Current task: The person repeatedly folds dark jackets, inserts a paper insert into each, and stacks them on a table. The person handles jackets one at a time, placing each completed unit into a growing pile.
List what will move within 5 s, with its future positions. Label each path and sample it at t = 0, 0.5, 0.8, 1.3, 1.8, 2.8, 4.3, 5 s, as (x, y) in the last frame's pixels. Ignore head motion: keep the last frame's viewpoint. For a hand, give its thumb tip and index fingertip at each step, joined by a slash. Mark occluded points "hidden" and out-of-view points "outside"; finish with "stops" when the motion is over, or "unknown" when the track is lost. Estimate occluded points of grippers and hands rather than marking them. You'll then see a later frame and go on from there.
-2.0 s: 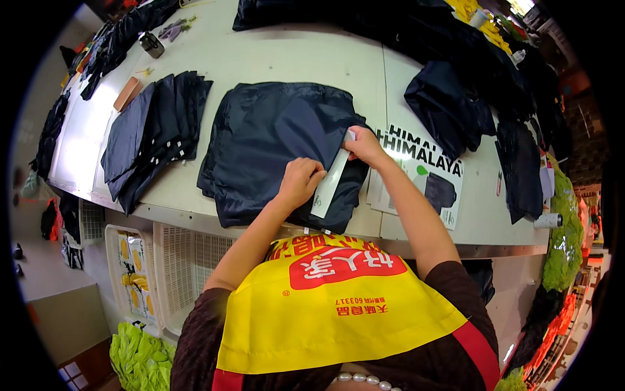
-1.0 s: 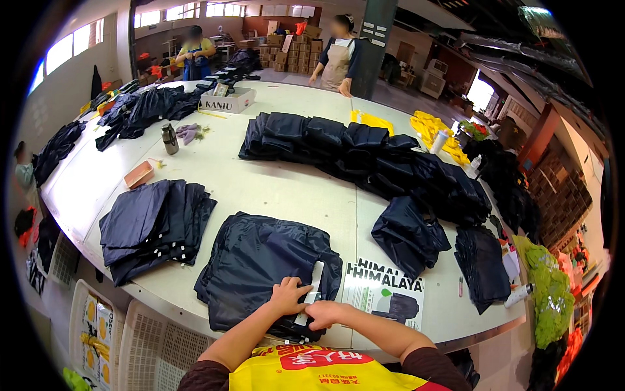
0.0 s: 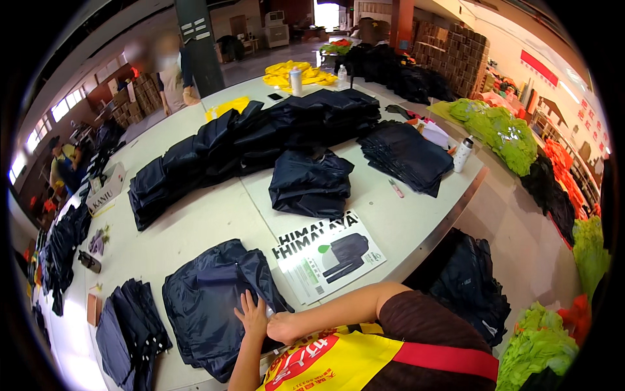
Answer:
dark navy fabric pouch: (227, 308) (224, 307) (225, 307) (222, 307) (234, 308) (225, 322) (224, 319) (106, 333)
left hand: (267, 309)/(261, 298) (266, 319)/(254, 296) (267, 319)/(259, 303) (275, 334)/(270, 313) (248, 331)/(256, 323) (247, 278)/(237, 269) (241, 340)/(256, 336) (107, 352)/(107, 351)
right hand: (286, 337)/(282, 333) (277, 340)/(276, 336) (267, 334)/(268, 331) (273, 337)/(257, 323) (252, 269)/(259, 249) (258, 261)/(257, 263) (265, 300)/(261, 293) (331, 280)/(320, 255)

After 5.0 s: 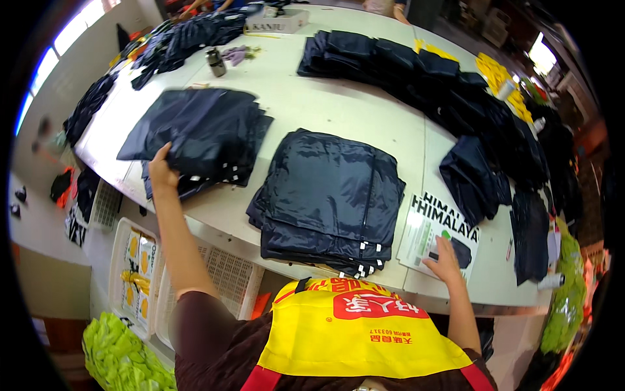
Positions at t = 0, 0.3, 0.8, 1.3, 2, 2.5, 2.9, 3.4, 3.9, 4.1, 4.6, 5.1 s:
dark navy fabric pouch: (190, 127) (181, 146) stops
dark navy fabric pouch: (332, 188) (332, 188) (338, 194) (327, 198) (342, 201) (339, 204) (342, 210) (340, 206) (344, 209) (343, 209) (342, 212) (346, 217)
Himalaya paper insert: (439, 238) (439, 238) (438, 248) (461, 198) (392, 246) (385, 241) (379, 228) (378, 217) (384, 212) (385, 213) (378, 222) (369, 221)
left hand: (170, 145)/(170, 144) (186, 158)/(167, 162) (354, 192)/(344, 179) (348, 192)/(344, 190) (369, 213)/(367, 209) (363, 216)/(360, 213) (370, 218)/(369, 216) (372, 227)/(376, 209) (377, 238)/(384, 215) (376, 238)/(384, 216) (362, 224)/(362, 215) (322, 227)/(322, 215)
right hand: (426, 262)/(438, 237) (437, 284)/(451, 256) (437, 276)/(437, 277) (489, 231)/(489, 230) (399, 214)/(399, 212) (424, 223)/(415, 224) (388, 219)/(384, 221) (388, 231)/(385, 227) (405, 229)/(409, 227) (399, 210)/(407, 209) (396, 224)/(410, 220) (384, 249)/(373, 244)

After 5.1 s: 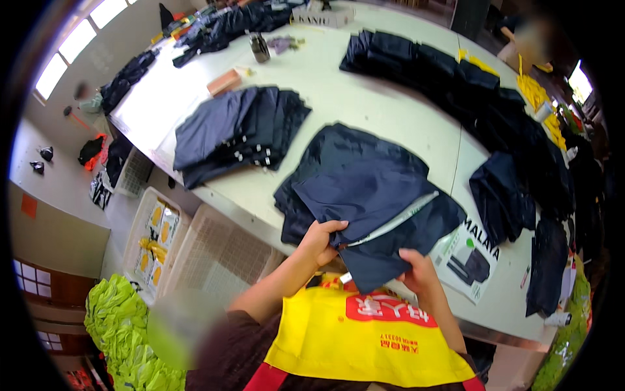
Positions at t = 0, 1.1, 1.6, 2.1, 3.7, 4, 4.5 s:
dark navy fabric pouch: (371, 213) (222, 127) stops
dark navy fabric pouch: hidden (363, 184) (364, 186) (364, 187) (364, 205) (364, 205) (361, 211)
Himalaya paper insert: (467, 254) (463, 250) (484, 238) (424, 241) (396, 220) (400, 214) hidden
left hand: (346, 219)/(348, 208) (379, 218)/(376, 202) (378, 203)/(375, 199) (375, 206)/(372, 206) (389, 228)/(395, 208) (391, 229)/(396, 207) (348, 244)/(354, 264)
right hand: (403, 252)/(393, 245) (467, 291)/(468, 291) (498, 271)/(499, 271) (457, 233)/(455, 238) (405, 219)/(410, 218) (408, 228)/(421, 208) (385, 263)/(388, 249)

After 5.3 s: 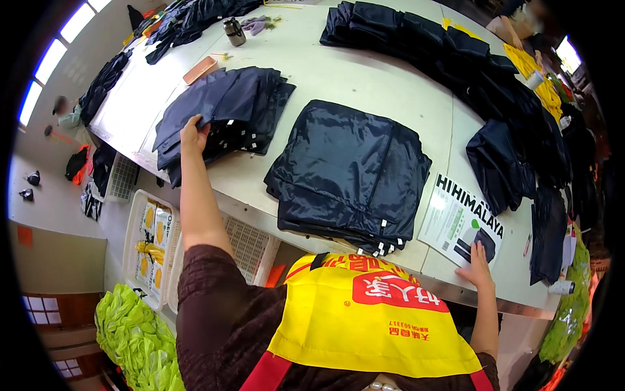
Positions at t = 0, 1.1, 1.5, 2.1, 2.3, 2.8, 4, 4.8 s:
dark navy fabric pouch: (203, 109) (221, 108) stops
dark navy fabric pouch: (350, 168) (352, 166) (351, 172) (349, 174) (348, 176) (352, 179) (360, 193) (315, 130)
Himalaya paper insert: (462, 223) (500, 184) (417, 221) (412, 225) (400, 222) (403, 218) (398, 188) (354, 148)
left hand: (199, 116)/(198, 114) (371, 167)/(367, 166) (384, 187)/(380, 185) (380, 193)/(378, 189) (382, 201)/(381, 197) (382, 201)/(382, 198) (379, 204)/(379, 190) (308, 158)/(307, 149)
right hand: (463, 271)/(475, 245) (520, 215)/(517, 214) (437, 195)/(438, 200) (418, 183)/(418, 182) (401, 171)/(405, 171) (426, 214)/(424, 216) (400, 222)/(401, 197) (438, 210)/(425, 202)

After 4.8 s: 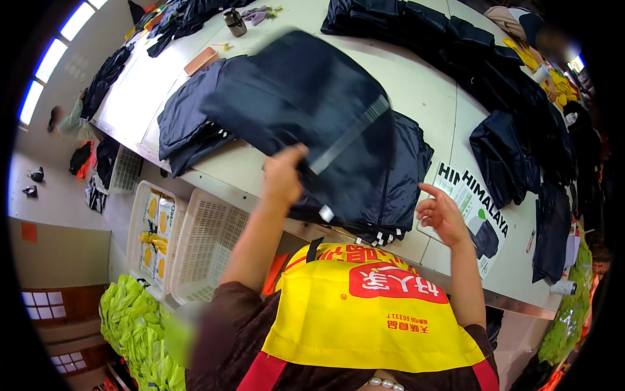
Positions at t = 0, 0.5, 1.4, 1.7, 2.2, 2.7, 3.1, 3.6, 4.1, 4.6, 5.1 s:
dark navy fabric pouch: (308, 117) (201, 99) stops
dark navy fabric pouch: (402, 176) (402, 176) (359, 165) (353, 167) (354, 169) (365, 172) (371, 171) (365, 173) (356, 183) (357, 176) (360, 171)
Himalaya paper insert: (478, 220) (472, 219) (501, 186) (430, 201) (404, 212) (404, 207) (394, 192) (401, 196) (400, 205) hidden hidden
left hand: (301, 145)/(300, 137) (210, 104)/(204, 111) (369, 168)/(365, 167) (363, 170)/(359, 169) (384, 191)/(381, 188) (379, 193)/(376, 191) (378, 188)/(377, 183) (388, 212)/(392, 180) (362, 215)/(364, 206) (373, 238)/(372, 232) (326, 209)/(342, 224)
right hand: (436, 197)/(424, 190) (472, 265)/(480, 247) (517, 213)/(515, 209) (469, 194)/(466, 194) (402, 162)/(403, 162) (424, 201)/(419, 201) (390, 182)/(384, 179) (408, 224)/(413, 212) (402, 191)/(413, 188) (418, 161)/(409, 168) (396, 185)/(389, 180)

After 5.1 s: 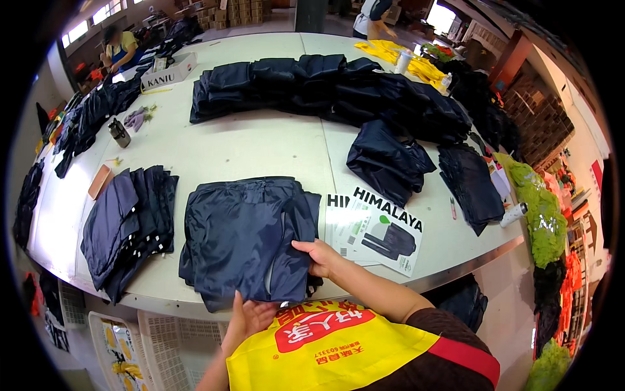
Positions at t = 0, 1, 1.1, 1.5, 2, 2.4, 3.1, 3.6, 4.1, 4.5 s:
dark navy fabric pouch: (252, 249) (115, 229) stops
dark navy fabric pouch: hidden (250, 232) (250, 232) (250, 232) (240, 234) (245, 236) (244, 236) (249, 237) (235, 225) (234, 222)
Himalaya paper insert: (383, 230) (385, 225) (386, 226) (382, 224) (330, 195) (331, 216) (291, 256) (287, 252) (281, 240) (273, 228)
left hand: (244, 289)/(265, 295) (121, 239)/(117, 251) (154, 237)/(143, 239) (268, 244)/(260, 237) (265, 242)/(261, 236) (258, 239)/(254, 239) (264, 244)/(261, 242) (268, 245)/(265, 244) (263, 243)/(259, 241) (263, 254)/(248, 239)
right hand: (293, 243)/(287, 241) (406, 266)/(405, 258) (404, 265)/(402, 261) (404, 261)/(403, 263) (380, 213)/(379, 211) (372, 210)/(371, 205) (294, 220)/(295, 215) (301, 239)/(301, 241) (291, 231)/(289, 233) (283, 227)/(281, 230)

